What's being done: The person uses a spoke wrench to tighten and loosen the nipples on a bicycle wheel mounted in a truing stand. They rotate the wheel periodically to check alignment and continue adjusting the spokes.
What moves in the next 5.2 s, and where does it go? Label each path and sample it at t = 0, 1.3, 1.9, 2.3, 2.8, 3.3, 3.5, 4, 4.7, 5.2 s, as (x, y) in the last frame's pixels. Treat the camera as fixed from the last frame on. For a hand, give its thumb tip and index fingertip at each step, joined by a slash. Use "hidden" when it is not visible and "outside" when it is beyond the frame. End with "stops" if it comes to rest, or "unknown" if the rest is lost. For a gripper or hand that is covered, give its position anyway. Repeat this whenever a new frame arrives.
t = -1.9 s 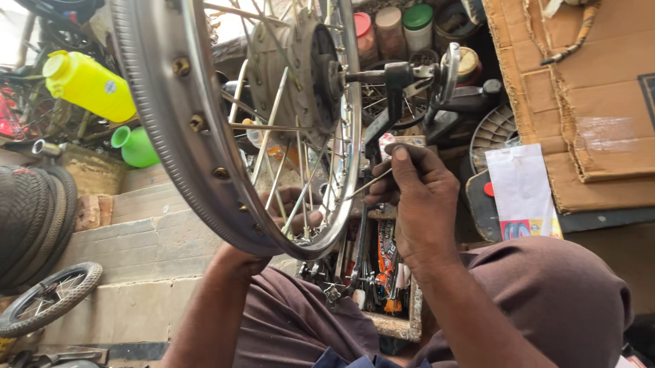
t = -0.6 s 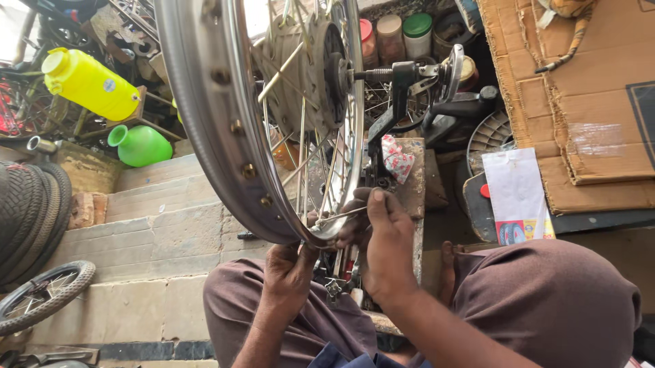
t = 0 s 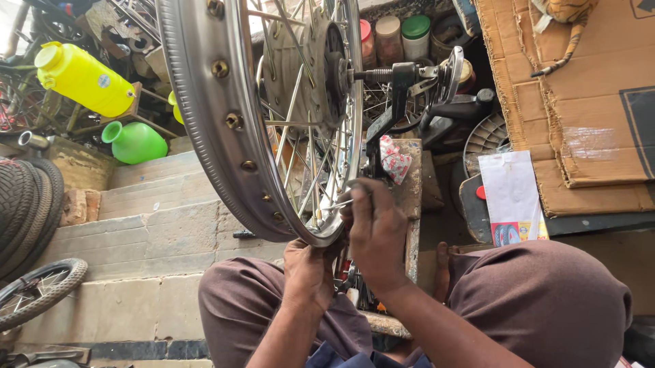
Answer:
chrome spoked wheel: (274, 74) (281, 70) (285, 70) (284, 72) (287, 70) (299, 73) (299, 71) (303, 76) (292, 75) (289, 77)
small metal spoke wrench: (343, 203) (353, 207) (349, 214) (346, 221) (347, 221) (345, 216) (352, 206) (357, 205) (343, 210) (352, 210)
right hand: (358, 189)/(351, 187) (371, 190)/(357, 190) (358, 208)/(353, 203) (336, 227)/(333, 217) (345, 225)/(342, 217) (346, 218)/(344, 211) (379, 181)/(368, 182) (375, 180)/(367, 183) (358, 211)/(355, 205) (368, 202)/(363, 200)

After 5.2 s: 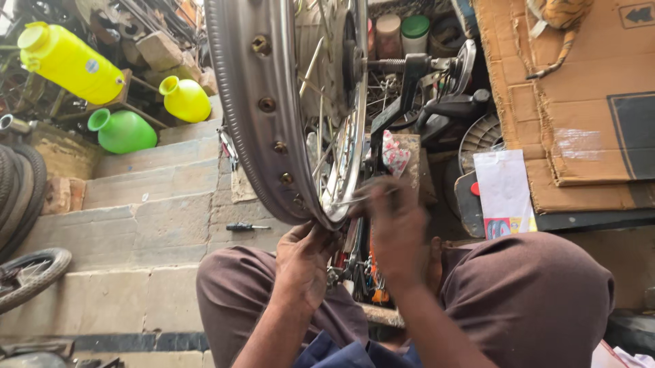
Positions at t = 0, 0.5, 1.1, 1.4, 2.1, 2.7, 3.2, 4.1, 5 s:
chrome spoked wheel: (295, 66) (293, 68) (298, 68) (309, 66) (308, 65) (311, 67) (312, 68) (317, 64) (321, 64)
small metal spoke wrench: (354, 200) (351, 201) (355, 205) (366, 192) (360, 201) (357, 197) (361, 196) (364, 200) (373, 191)
left hand: (321, 219)/(325, 217) (323, 223)/(327, 217) (322, 221)/(326, 218) (326, 218)/(329, 216) (327, 217)/(334, 214) (331, 218)/(341, 220) (328, 215)/(333, 214) (330, 215)/(330, 211) (334, 213)/(331, 204)
right hand: (370, 193)/(365, 191) (360, 203)/(355, 200) (358, 204)/(356, 198) (382, 186)/(375, 185) (354, 202)/(354, 196) (369, 188)/(364, 186) (369, 189)/(364, 185) (362, 199)/(362, 193) (372, 189)/(372, 186)

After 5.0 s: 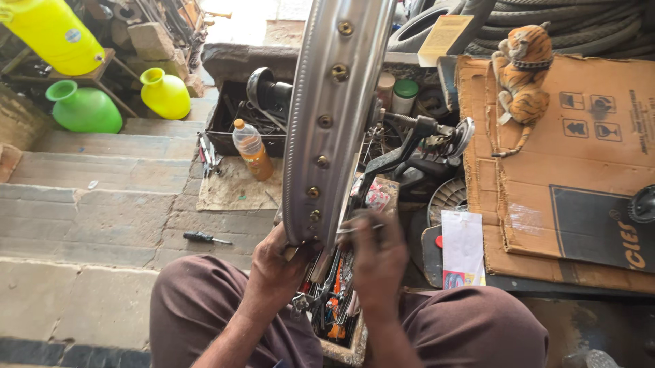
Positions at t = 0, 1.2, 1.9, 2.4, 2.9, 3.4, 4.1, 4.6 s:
chrome spoked wheel: (334, 107) (333, 103) (329, 109) (333, 103) (334, 105) (324, 108) (308, 102) (305, 98)
small metal spoke wrench: (356, 229) (346, 231) (351, 233) (352, 232) (354, 227) (341, 232) (327, 232) (331, 233)
left hand: (316, 243)/(315, 234) (315, 242)/(315, 232) (312, 245)/(311, 239) (313, 244)/(312, 235) (315, 242)/(315, 232) (308, 247)/(309, 240) (299, 245)/(307, 243) (299, 245)/(304, 241)
right hand: (356, 227)/(356, 224) (366, 211)/(355, 211) (348, 231)/(345, 227) (349, 227)/(349, 222) (352, 226)/(352, 220) (347, 232)/(347, 225) (355, 212)/(349, 210) (356, 213)/(350, 214)

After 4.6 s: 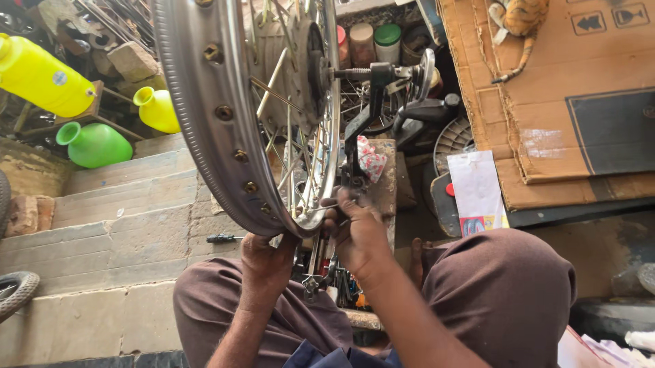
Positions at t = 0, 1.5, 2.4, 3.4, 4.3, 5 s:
chrome spoked wheel: (261, 74) (262, 78) (277, 73) (274, 70) (260, 72) (250, 73)
small metal spoke wrench: (325, 208) (340, 198) (337, 201) (331, 201) (349, 199) (347, 199)
left hand: (298, 227)/(302, 222) (293, 228)/(299, 226) (297, 224)/(300, 217) (290, 230)/(298, 223) (281, 213)/(283, 197) (278, 221)/(279, 205)
right hand: (346, 182)/(341, 184) (351, 189)/(347, 188) (351, 179)/(346, 178) (344, 182)/(339, 182) (361, 181)/(356, 180) (358, 182)/(354, 182)

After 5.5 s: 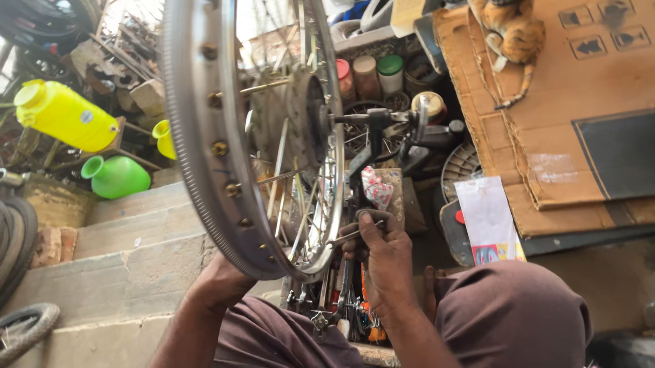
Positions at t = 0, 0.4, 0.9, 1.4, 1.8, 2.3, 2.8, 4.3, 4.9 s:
chrome spoked wheel: (264, 119) (271, 121) (270, 121) (254, 121) (248, 120) stops
small metal spoke wrench: (355, 234) (356, 233) (358, 234) (349, 239) (347, 239) (346, 238) (335, 244) (311, 243) (309, 245)
left hand: (284, 252)/(287, 235) (284, 254)/(290, 236) (289, 249)/(292, 231) (286, 261)/(291, 242) (275, 264)/(286, 242) (278, 263)/(277, 246) (277, 265)/(284, 247) (276, 248)/(283, 252) (276, 249)/(279, 241)
right hand: (365, 216)/(360, 216) (367, 216)/(364, 215) (368, 214)/(365, 214) (359, 221)/(356, 220) (358, 221)/(354, 220) (360, 219)/(353, 218) (349, 228)/(341, 226) (329, 212)/(316, 212) (335, 212)/(327, 212)

